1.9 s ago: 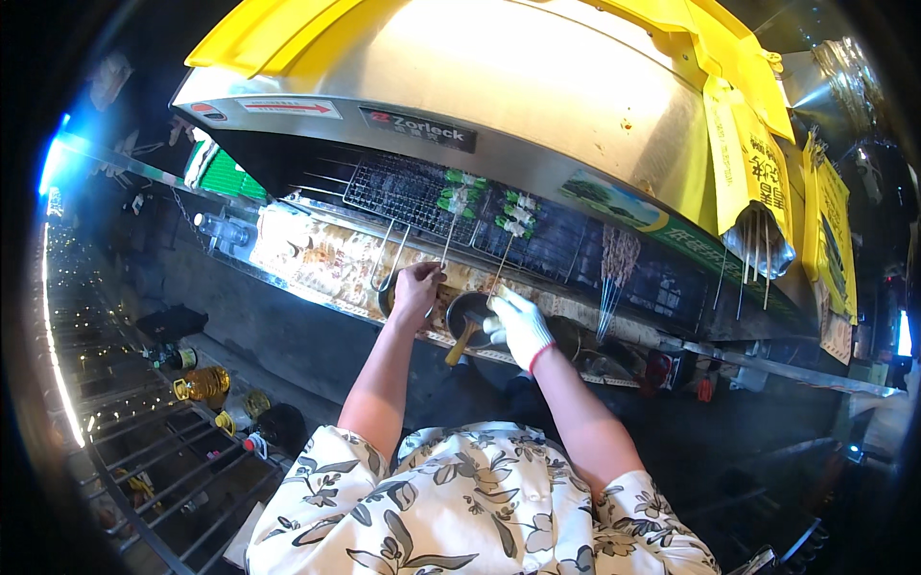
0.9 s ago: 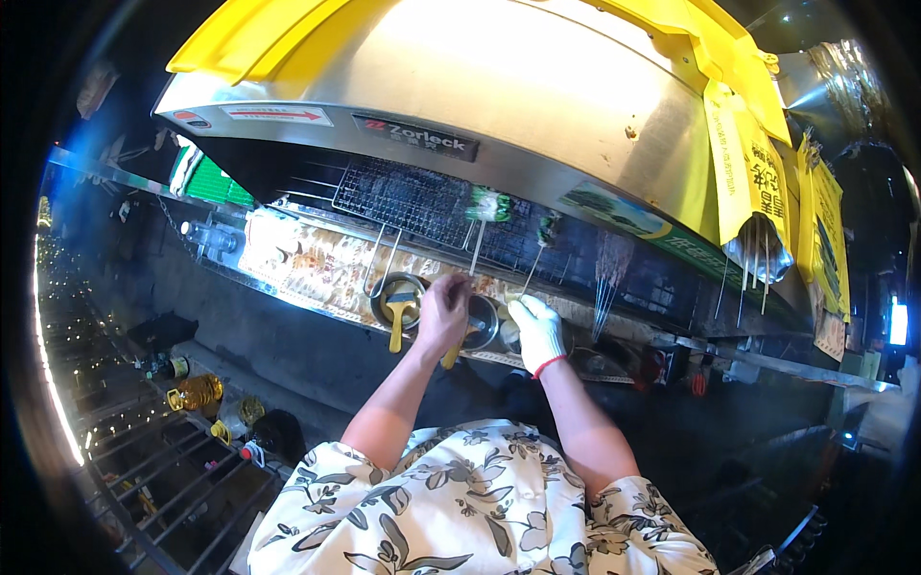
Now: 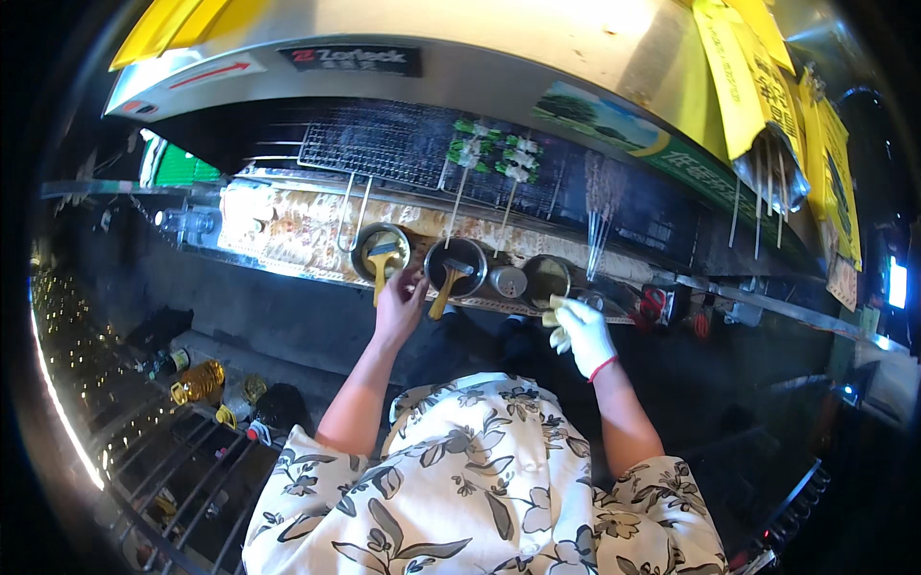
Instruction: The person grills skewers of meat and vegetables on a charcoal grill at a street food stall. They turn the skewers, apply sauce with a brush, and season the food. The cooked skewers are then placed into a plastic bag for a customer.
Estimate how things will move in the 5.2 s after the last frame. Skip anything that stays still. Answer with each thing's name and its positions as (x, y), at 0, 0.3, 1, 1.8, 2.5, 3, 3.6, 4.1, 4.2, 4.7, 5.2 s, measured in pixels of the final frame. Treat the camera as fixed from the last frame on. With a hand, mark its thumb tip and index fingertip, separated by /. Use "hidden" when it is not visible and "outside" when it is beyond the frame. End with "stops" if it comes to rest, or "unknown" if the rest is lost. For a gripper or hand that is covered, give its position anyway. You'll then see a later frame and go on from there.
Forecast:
metal seasoning shaker: (591, 302) (591, 302) (593, 328) (582, 170) (593, 182) (540, 161) (562, 163) (541, 159) (537, 158) (514, 153) (615, 180)
left hand: (426, 282)/(417, 270) (458, 324)/(450, 312) (577, 346)/(580, 310) (497, 252)/(471, 238) (461, 252)/(437, 240) (451, 236)/(441, 228) (460, 233)/(462, 232) (454, 238)/(453, 231) (453, 238)/(451, 232) (465, 251)/(453, 233) (506, 238)/(506, 235)
right hand: (558, 311)/(551, 301) (559, 342)/(556, 336) (602, 333)/(612, 292) (587, 149)/(580, 141) (607, 157)/(598, 148) (555, 131)/(542, 124) (588, 135)/(579, 126) (584, 135)/(577, 122) (558, 131)/(561, 115) (547, 143)/(540, 142) (630, 172)/(618, 163)

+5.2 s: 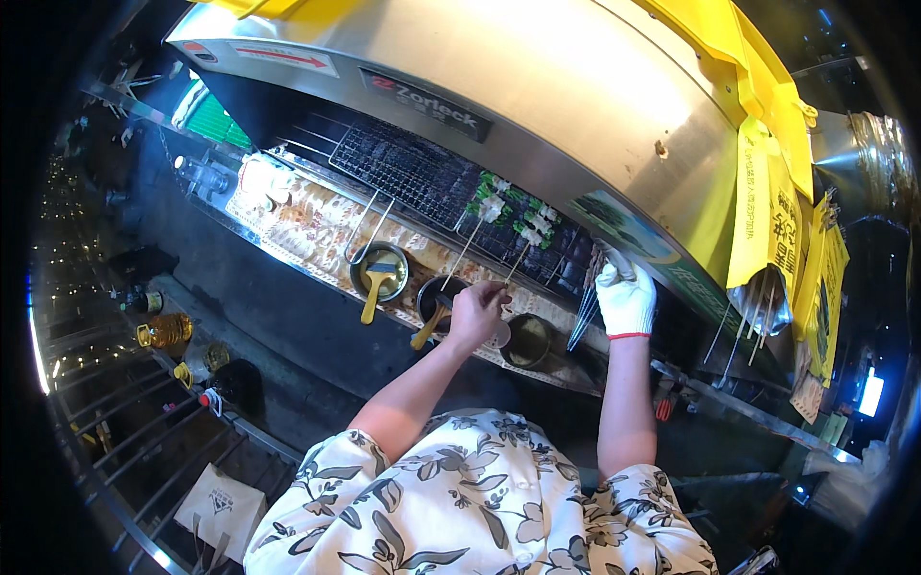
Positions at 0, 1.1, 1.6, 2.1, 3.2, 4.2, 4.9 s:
bunch of thin meat skewers: (591, 283) (591, 283) (591, 283) (591, 283) (542, 340) (779, 448) (765, 373)
metal seasoning shaker: (619, 263) (632, 296) (575, 395) (545, 366) (568, 382) stops
yellow foil-lined takeaway bag: (768, 218) (768, 218) (768, 218) (768, 218) (755, 194) (753, 167) (759, 174)
left hand: (503, 292)/(504, 289) (487, 282)/(493, 282) (470, 284)/(466, 276) (552, 326)/(538, 316) (503, 392)/(510, 390) (658, 500)/(671, 494) (627, 441)/(647, 439)
right hand: (636, 259)/(626, 248) (650, 305)/(620, 289) (585, 373)/(576, 380) (537, 350)/(535, 358) (780, 309)/(806, 295) (819, 257)/(811, 239) (818, 267)/(814, 246)

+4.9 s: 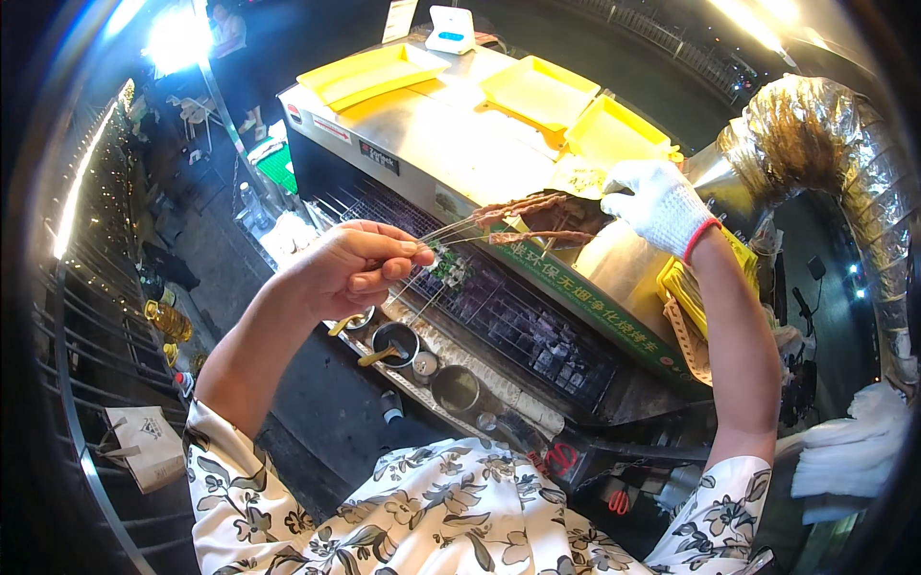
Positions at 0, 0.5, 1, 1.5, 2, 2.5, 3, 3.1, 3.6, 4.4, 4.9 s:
bunch of thin meat skewers: (507, 221) (499, 206) (527, 227) (545, 222) (552, 224) (567, 214) (564, 217) (558, 215) (562, 203) (518, 236) (518, 236)
left hand: (408, 244)/(426, 258) (395, 217)/(407, 232) (444, 269)/(459, 281) (524, 249)/(532, 263) (532, 203)/(543, 211) (531, 217)/(527, 216) (528, 221)/(525, 220) (523, 226)/(520, 226) (531, 226)/(528, 225) (368, 267)/(366, 252) (414, 326)/(414, 327)
right hand: (609, 202)/(610, 196) (607, 203)/(609, 199) (607, 196)/(613, 191) (602, 190)/(609, 189) (607, 189)/(611, 183) (605, 186)/(612, 181) (592, 189)/(602, 189) (594, 192)/(604, 191) (586, 190)/(593, 189) (590, 317)/(593, 297) (450, 456)/(451, 458)

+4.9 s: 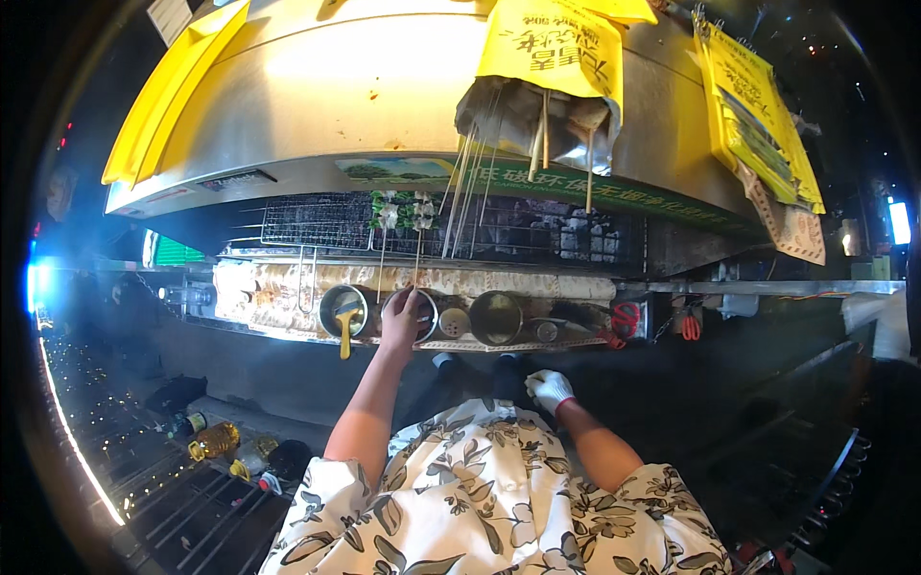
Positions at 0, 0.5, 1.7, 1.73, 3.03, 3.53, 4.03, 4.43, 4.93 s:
wooden-handled basting brush: hidden hidden (406, 330) (406, 329) (395, 210) (418, 196) (420, 209) (397, 197) (457, 207)
left hand: (417, 291)/(416, 287) (427, 282)/(433, 277) (369, 395)/(367, 389) (367, 397)/(366, 391) (396, 287)/(393, 282) (393, 289)/(393, 282) (395, 282)/(401, 282) (394, 285)/(398, 285) (432, 295)/(426, 286)
right hand: (529, 380)/(529, 380) (525, 386)/(524, 385) (413, 351)/(417, 358) (415, 351)/(419, 358) (449, 208)/(445, 229) (481, 197)/(464, 215) (483, 215)/(484, 227) (449, 199)/(448, 211) (515, 217)/(504, 229)

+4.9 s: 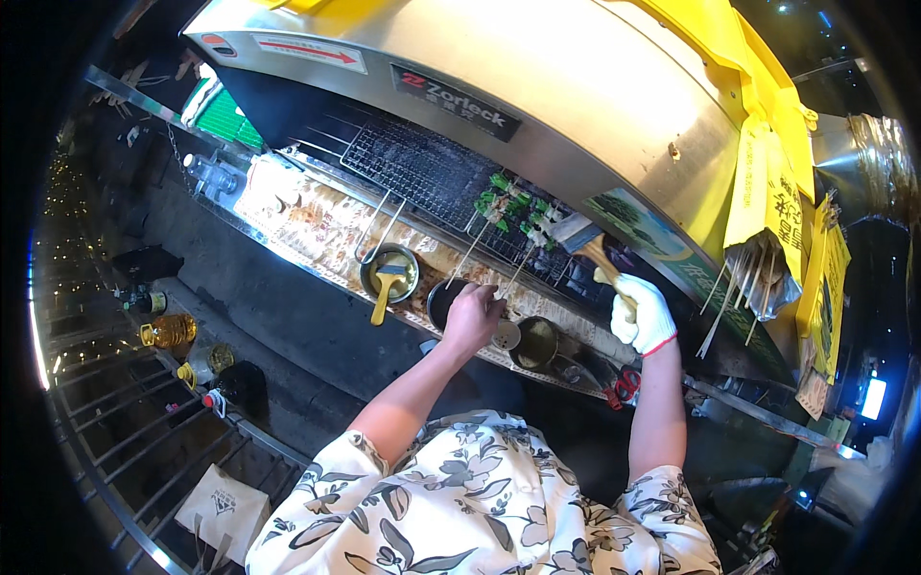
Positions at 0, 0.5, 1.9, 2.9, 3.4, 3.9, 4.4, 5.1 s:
wooden-handled basting brush: (589, 246) (574, 229) (563, 240) (607, 258) (464, 327) stops
left hand: (500, 302)/(495, 290) (499, 297)/(501, 291) (488, 289)/(490, 285) (488, 297)/(483, 279) (377, 347)/(371, 329) (418, 363)/(420, 345) (449, 320)/(448, 302) (459, 328)/(455, 311)
right hand: (622, 277)/(607, 281) (615, 245)/(610, 257) (595, 252)/(589, 260) (645, 297)/(623, 297) (468, 350)/(461, 347) (524, 365)/(527, 362) (527, 347)/(534, 339) (550, 341)/(554, 335)

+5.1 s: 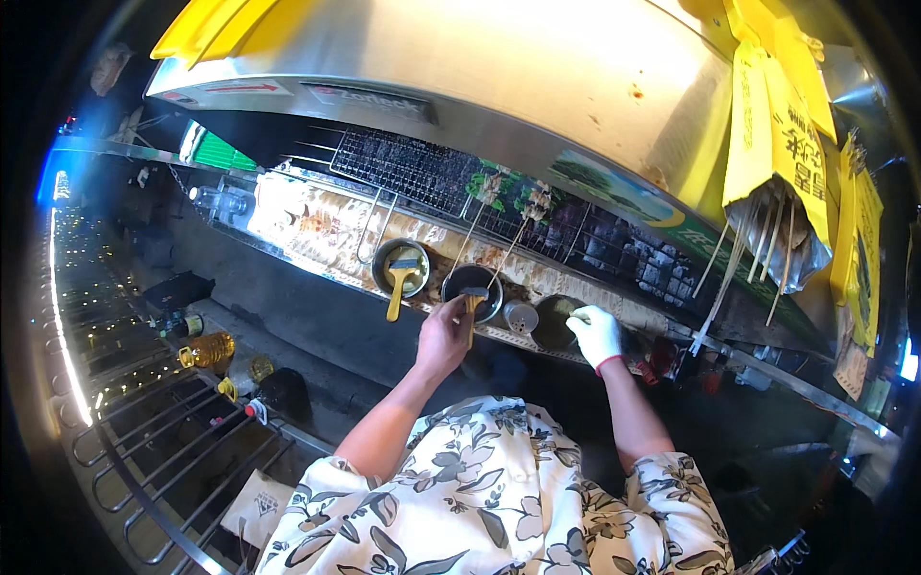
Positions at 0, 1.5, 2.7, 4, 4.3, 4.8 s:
left hand: (471, 316)/(466, 299) (507, 276)/(506, 271) (503, 280)/(508, 267) (502, 281)/(503, 270) (504, 281)/(505, 270) (472, 278)/(466, 265)
right hand: (572, 319)/(576, 313) (554, 200)/(558, 191) (570, 175)/(583, 164) (572, 250)/(572, 234) (560, 327)/(566, 318) (576, 310)/(578, 303)

